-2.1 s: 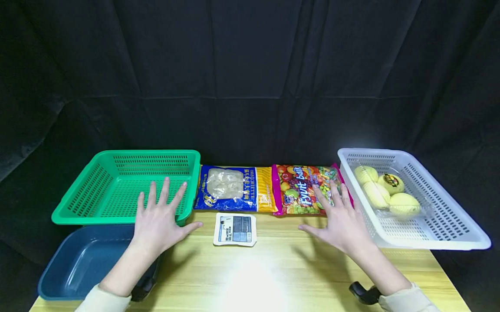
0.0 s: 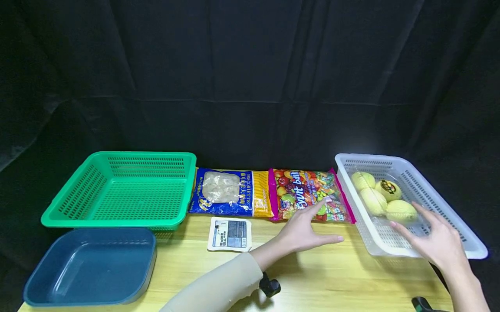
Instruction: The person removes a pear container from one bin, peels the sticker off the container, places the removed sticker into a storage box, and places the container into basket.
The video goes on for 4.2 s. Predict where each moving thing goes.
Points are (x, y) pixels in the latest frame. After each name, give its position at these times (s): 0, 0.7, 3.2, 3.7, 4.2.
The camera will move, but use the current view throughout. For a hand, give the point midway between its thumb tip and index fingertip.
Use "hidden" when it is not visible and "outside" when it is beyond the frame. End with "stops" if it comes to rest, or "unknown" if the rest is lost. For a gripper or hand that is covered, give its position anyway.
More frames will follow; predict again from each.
clear plastic container of pears: (383, 198) (383, 198) (382, 198) (383, 197) (389, 182)
round black and gold sticker: (388, 186) (388, 186) (386, 187) (387, 186) (398, 174)
left hand: (340, 213) (371, 221) unknown
right hand: (407, 209) (419, 205) (424, 203) (425, 203) (434, 191)

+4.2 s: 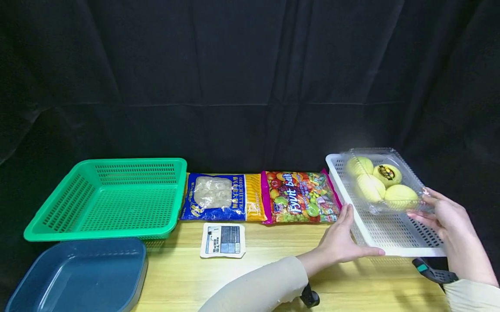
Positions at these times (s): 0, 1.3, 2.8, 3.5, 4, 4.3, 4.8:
clear plastic container of pears: (380, 181) (372, 206) (360, 203) (347, 204) (311, 211) (282, 218) (262, 252)
round black and gold sticker: (388, 173) (378, 189) (360, 186) (347, 188) (309, 197) (283, 207) (261, 240)
left hand: (369, 221) (331, 181) (325, 189) (313, 194) (283, 205) (258, 217) (237, 253)

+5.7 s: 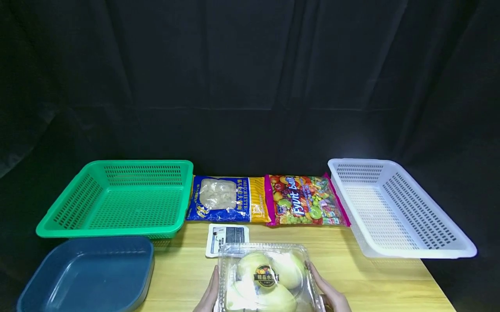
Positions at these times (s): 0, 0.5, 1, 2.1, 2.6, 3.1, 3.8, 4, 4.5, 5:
left hand: (231, 278) (237, 275) (238, 253) (245, 265) stops
right hand: (311, 277) (310, 269) (318, 249) (282, 254) (277, 267) (280, 267) (284, 266) stops

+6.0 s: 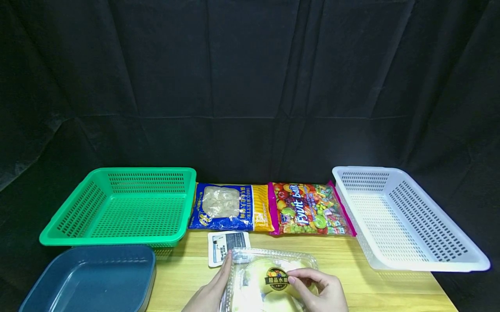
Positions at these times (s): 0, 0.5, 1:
round black and gold sticker: (277, 279) (277, 275) (275, 256)
left hand: (249, 275) (241, 273) (174, 260)
right hand: (295, 271) (295, 266) (294, 248)

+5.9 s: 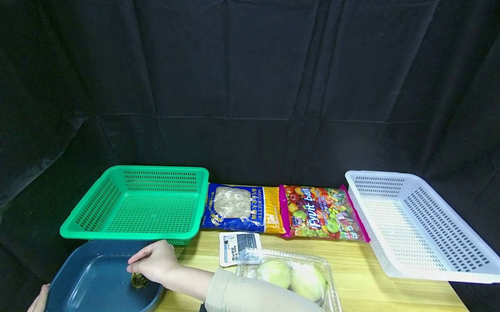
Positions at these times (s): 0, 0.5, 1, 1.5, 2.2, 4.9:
right hand: (142, 260) (145, 258) (175, 265) (242, 251) (313, 250) unknown

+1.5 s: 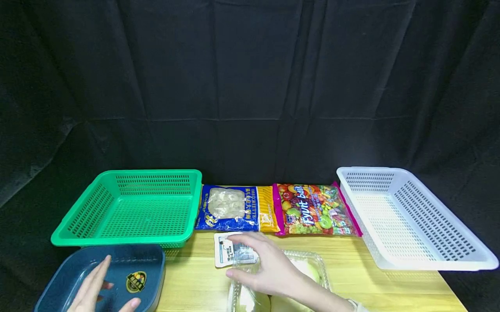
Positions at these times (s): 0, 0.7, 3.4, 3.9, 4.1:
clear plastic container of pears: (280, 289) (280, 289) (278, 285) (280, 274) hidden
left hand: (140, 267) (210, 274) (245, 278) (242, 270) unknown
right hand: (236, 251) (307, 246) unknown

